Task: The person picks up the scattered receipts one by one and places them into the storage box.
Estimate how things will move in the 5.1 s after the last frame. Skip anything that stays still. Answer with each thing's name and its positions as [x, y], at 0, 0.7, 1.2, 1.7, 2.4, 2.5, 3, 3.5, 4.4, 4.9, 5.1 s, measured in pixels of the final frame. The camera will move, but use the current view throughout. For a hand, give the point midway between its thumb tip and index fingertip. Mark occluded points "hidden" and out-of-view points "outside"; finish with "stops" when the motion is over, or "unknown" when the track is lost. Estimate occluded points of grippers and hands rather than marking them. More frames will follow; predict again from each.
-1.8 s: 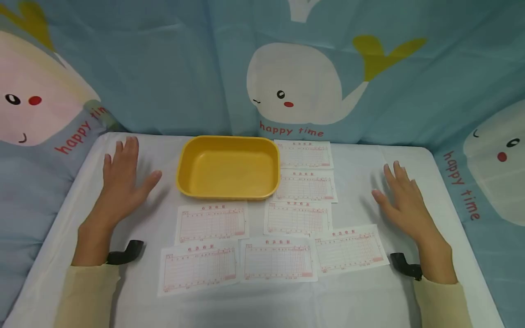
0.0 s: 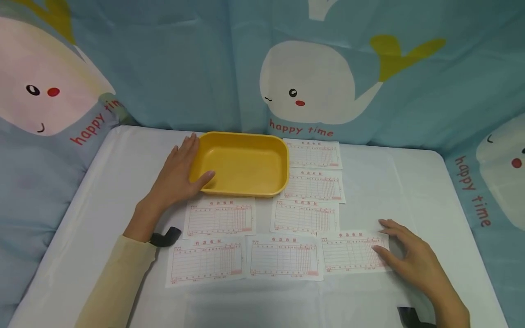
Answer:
white receipt with red print: [357, 252] [355, 254] [360, 258] [371, 250] [337, 209] [333, 203] [300, 174] [271, 157] [241, 156] [241, 161] [240, 160]
right hand: [374, 243] [381, 255] [389, 262] [403, 259] [371, 221] [367, 214] [333, 182] [301, 162] [262, 151] [256, 150] [255, 149]

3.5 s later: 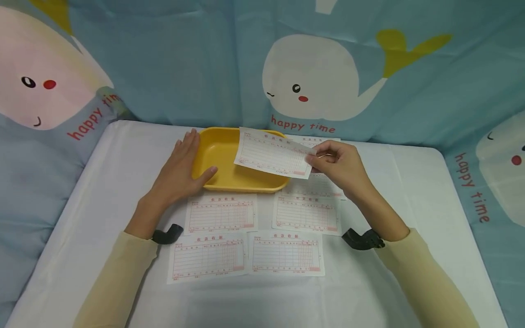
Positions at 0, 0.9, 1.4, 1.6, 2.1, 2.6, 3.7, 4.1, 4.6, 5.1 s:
white receipt with red print: [273, 153] [243, 151] [243, 156] [243, 155] [236, 165] stops
right hand: [304, 158] [265, 147] [258, 146] [258, 145] [257, 141] [274, 157] [299, 229] [306, 243] [308, 246] [308, 258]

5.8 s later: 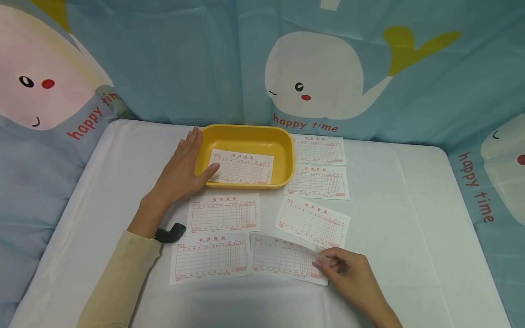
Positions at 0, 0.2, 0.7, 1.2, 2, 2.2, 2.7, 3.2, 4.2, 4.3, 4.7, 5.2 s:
white receipt with red print: [288, 258] [290, 255] [292, 254] [289, 233] [281, 173] [276, 162] [256, 152] [245, 150] [241, 148] [240, 148] [239, 150] [243, 160]
right hand: [311, 267] [314, 267] [320, 260] [318, 241] [311, 182] [306, 169] [279, 153] [262, 144] [259, 140] [258, 139] [256, 135] [255, 134]

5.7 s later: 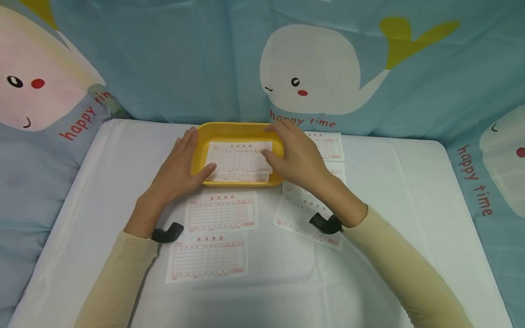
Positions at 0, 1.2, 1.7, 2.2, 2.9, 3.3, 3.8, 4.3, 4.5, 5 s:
white receipt with red print: [308, 219] [308, 219] [308, 219] [309, 219] [312, 219] [310, 220] [309, 226] [302, 231] [300, 228] [299, 203]
right hand: [260, 142] [311, 199] [323, 213] [331, 220] [334, 224] [332, 235] [326, 240] [327, 239] [327, 238] [328, 211]

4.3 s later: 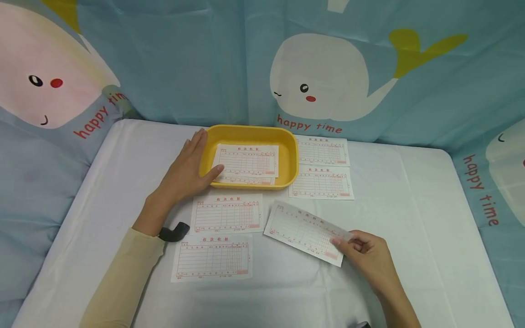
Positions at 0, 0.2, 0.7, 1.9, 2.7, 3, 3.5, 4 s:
white receipt with red print: [307, 234] [305, 232] [305, 206] [265, 159] [249, 165] [249, 166] [247, 169] [249, 170]
right hand: [331, 244] [331, 242] [333, 216] [287, 154] [271, 160] [271, 162] [262, 156] [270, 148]

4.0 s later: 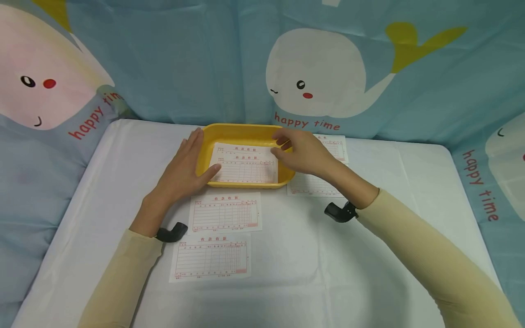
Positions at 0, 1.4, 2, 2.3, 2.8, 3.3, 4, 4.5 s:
white receipt with red print: [312, 185] [312, 185] [312, 185] [319, 176] [315, 178] [316, 178] [319, 174] [321, 175]
right hand: [267, 146] [329, 164] [334, 172] [336, 172] [333, 177] [333, 180] [339, 177] [346, 176]

